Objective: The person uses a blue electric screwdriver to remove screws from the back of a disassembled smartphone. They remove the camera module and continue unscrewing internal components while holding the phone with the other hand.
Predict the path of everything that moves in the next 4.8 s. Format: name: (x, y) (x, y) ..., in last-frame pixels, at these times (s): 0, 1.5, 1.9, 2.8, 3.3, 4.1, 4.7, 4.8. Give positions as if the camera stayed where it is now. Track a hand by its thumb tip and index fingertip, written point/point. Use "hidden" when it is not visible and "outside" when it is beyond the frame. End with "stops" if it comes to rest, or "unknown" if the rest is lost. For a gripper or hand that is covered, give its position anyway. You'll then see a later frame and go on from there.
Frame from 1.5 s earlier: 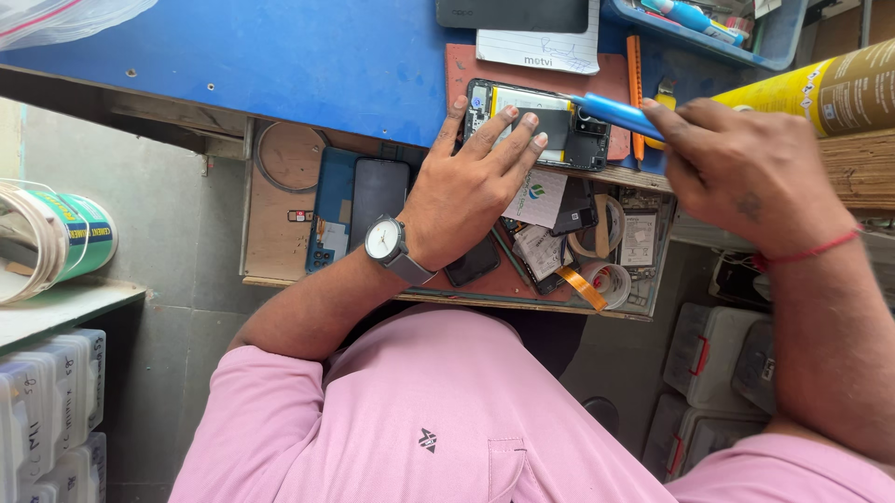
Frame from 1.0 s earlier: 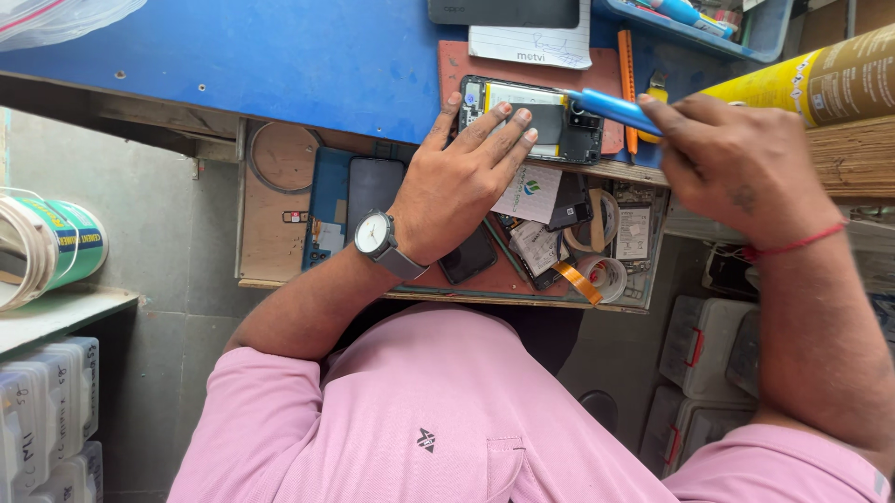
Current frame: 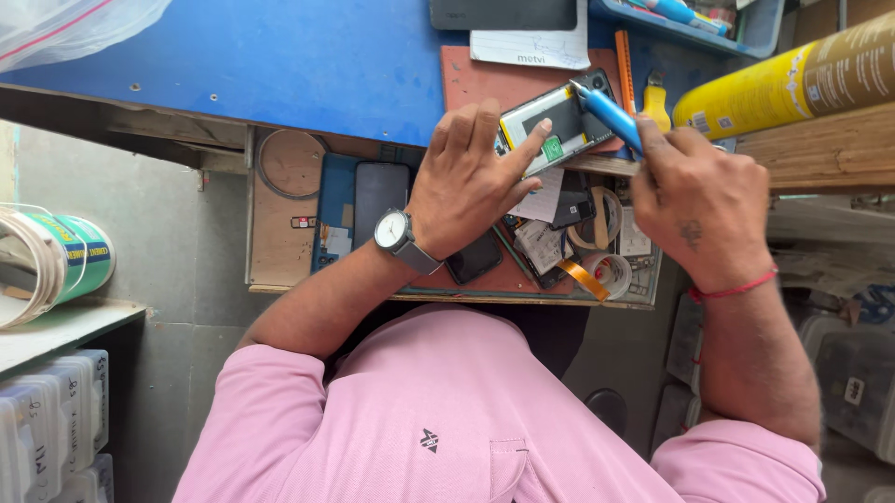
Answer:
opened smartphone with exposed battery: (554, 126) (553, 116) (559, 116) (558, 125) (553, 105) (548, 112) (549, 118) (550, 122)
blue electric screwdriver: (629, 131) (592, 146) (585, 150) (598, 130) (583, 100) (585, 107) (562, 109) (562, 112)
left hand: (533, 184)/(544, 123) (531, 177)/(558, 117) (523, 179)/(548, 123) (503, 171)/(521, 115) (480, 144)/(505, 110) (479, 148)/(500, 112) stops
right hand: (643, 165)/(637, 120) (605, 178)/(603, 132) (600, 186)/(594, 138) (630, 162)/(611, 114) (624, 139)/(598, 87) (624, 141)/(603, 95) (602, 144)/(576, 97) (599, 146)/(576, 96)

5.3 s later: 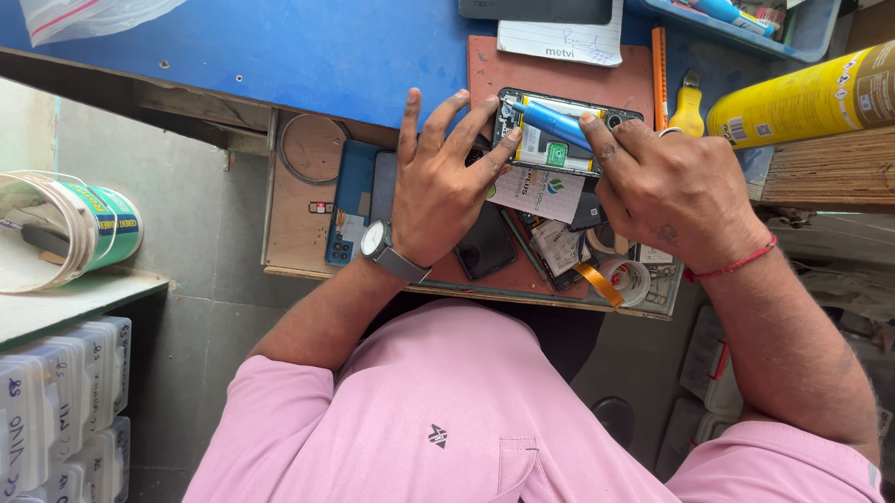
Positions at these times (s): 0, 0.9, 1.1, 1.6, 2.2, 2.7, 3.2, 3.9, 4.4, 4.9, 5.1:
opened smartphone with exposed battery: (568, 134) (561, 131) (560, 129) (565, 130) (565, 129) (571, 130) (575, 139) (588, 138) (591, 235) (606, 250) (605, 247)
blue electric screwdriver: (576, 133) (555, 155) (554, 138) (567, 140) (565, 140) (565, 141) (607, 162) (621, 171) (664, 304) (674, 329) (673, 334)
left hand: (490, 162)/(519, 134) (486, 155)/(512, 139) (487, 155)/(513, 134) (491, 154)/(520, 131) (497, 156)/(514, 128) (491, 155)/(517, 127) (501, 139)/(494, 107) (512, 127)/(498, 126) (549, 256)/(534, 249) (529, 241)/(518, 238) (541, 276)/(526, 263)
right hand: (610, 173)/(590, 117) (581, 190)/(568, 134) (583, 181)/(574, 123) (590, 179)/(581, 123) (582, 183)/(580, 126) (578, 186)/(576, 128) (614, 193)/(618, 149) (554, 172)/(585, 184) (582, 289)/(614, 297) (591, 298)/(622, 314) (589, 301)/(620, 317)

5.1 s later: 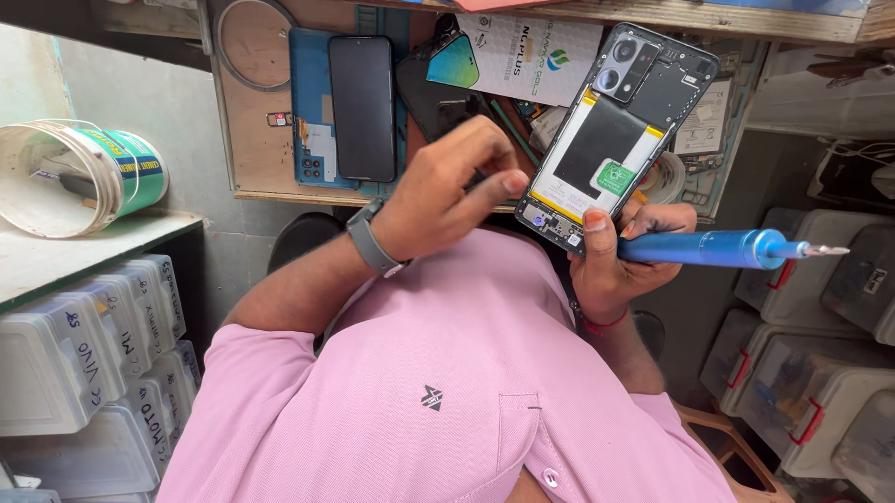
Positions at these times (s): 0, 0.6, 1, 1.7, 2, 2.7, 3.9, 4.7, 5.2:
opened smartphone with exposed battery: (615, 140) (624, 145) (613, 156) (603, 168) (586, 181) (588, 181) (544, 224) (542, 218) (525, 210)
blue electric screwdriver: (706, 249) (723, 255) (709, 268) (718, 266) (731, 234) (734, 211) (704, 233) (696, 245) (617, 241)
left hand: (524, 186)/(504, 171) (520, 130)/(505, 129) (551, 146)/(538, 142) (547, 126)/(529, 122) (520, 109)/(536, 66) (518, 125)/(536, 132) (551, 127)/(546, 111) (556, 118)/(542, 100) (541, 127)/(532, 118)
right hand: (594, 213)/(637, 231) (609, 217)/(650, 235) (602, 226)/(640, 239) (604, 233)/(640, 244) (607, 236)/(645, 239) (617, 229)/(645, 227) (592, 259)/(626, 250) (583, 259)/(624, 257) (549, 253)/(583, 254)

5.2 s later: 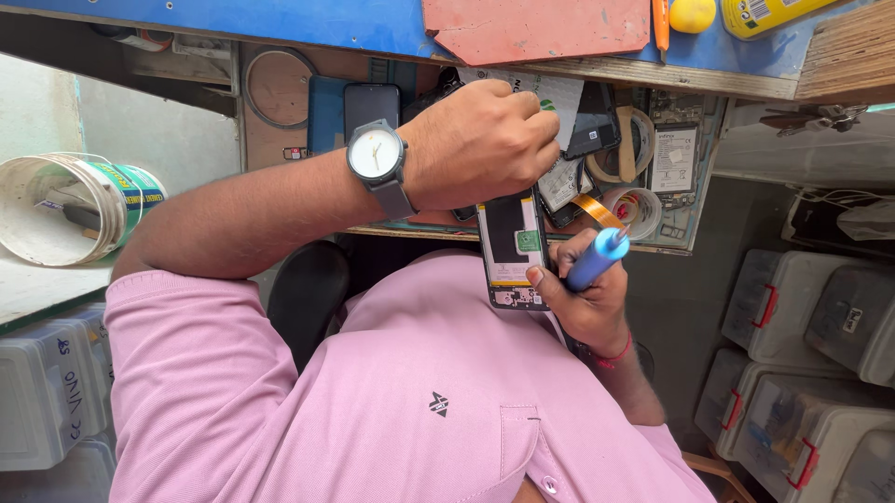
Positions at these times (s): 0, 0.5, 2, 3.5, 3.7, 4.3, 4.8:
opened smartphone with exposed battery: (513, 231) (521, 228) (540, 233) (499, 141) (480, 130) (469, 119) (467, 118)
blue electric screwdriver: (596, 260) (620, 249) (678, 245) (624, 136) (595, 104) (572, 65) (569, 59)
left hand: (527, 157)/(519, 149) (533, 147)/(516, 146) (504, 148)/(504, 140) (486, 122)/(501, 99) (479, 104)/(492, 92) (472, 90)/(481, 84) (472, 90)/(477, 90)
right hand: (535, 272)/(565, 272) (549, 264)/(581, 264) (582, 270)/(616, 264) (598, 183)/(610, 148) (604, 149)/(606, 94) (610, 109)/(579, 51) (613, 98)/(579, 41)

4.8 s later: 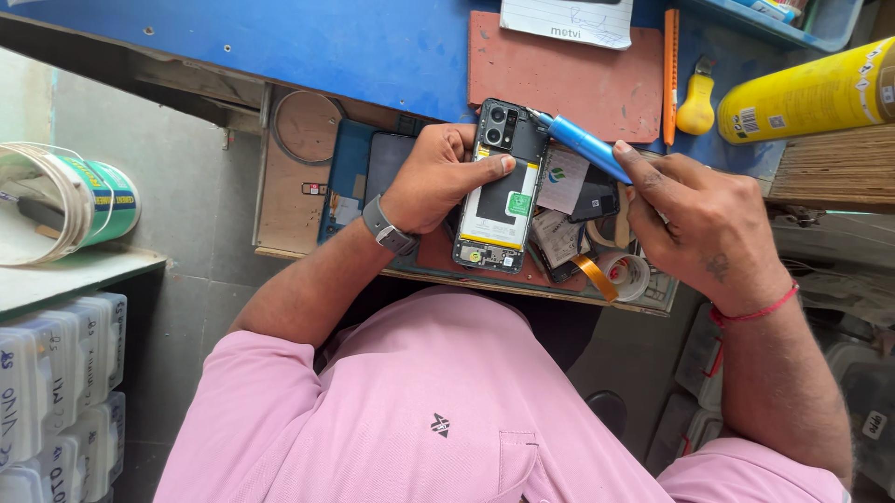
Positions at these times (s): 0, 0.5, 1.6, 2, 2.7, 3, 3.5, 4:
opened smartphone with exposed battery: (501, 186) (499, 187) (501, 186) (503, 186) (506, 193) (533, 229) (543, 275) (589, 229)
blue electric screwdriver: (604, 156) (598, 154) (595, 152) (596, 156) (633, 172) (598, 253) (623, 305) (687, 250)
left hand: (510, 164)/(511, 162) (507, 165)/(508, 161) (507, 163)/(511, 158) (508, 164)/(510, 158) (509, 176)/(515, 166) (532, 231)/(537, 203) (567, 218)/(564, 206) (528, 166)/(519, 122)
right hand: (638, 194)/(616, 146) (633, 188)/(609, 141) (627, 183)/(603, 141) (627, 184)/(605, 142) (622, 223)/(634, 175) (557, 285)/(568, 240) (558, 323)/(569, 280) (622, 281)/(626, 238)

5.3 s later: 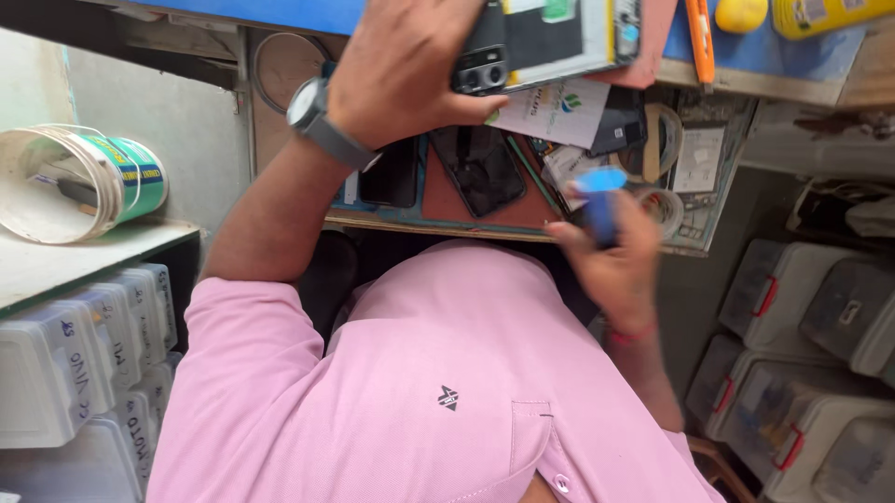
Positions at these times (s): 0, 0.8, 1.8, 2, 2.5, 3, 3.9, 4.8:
opened smartphone with exposed battery: hidden (375, 229) (484, 198) (489, 199) (485, 171) (485, 171) (474, 195) (504, 242)
blue electric screwdriver: (601, 210) (548, 156) (644, 136) (668, 131) (547, 275) (661, 258) (707, 247) (717, 207)
black phone with cracked screen: (478, 168) (512, 187) hidden hidden hidden hidden (655, 38) (655, 38)
right hand: (554, 225)/(578, 187) (514, 220)/(559, 177) (658, 75)/(677, 65) (629, 184)/(646, 169) (553, 309)/(549, 262) (657, 284)/(678, 253) (703, 239)/(839, 264) (754, 220)/(869, 221)

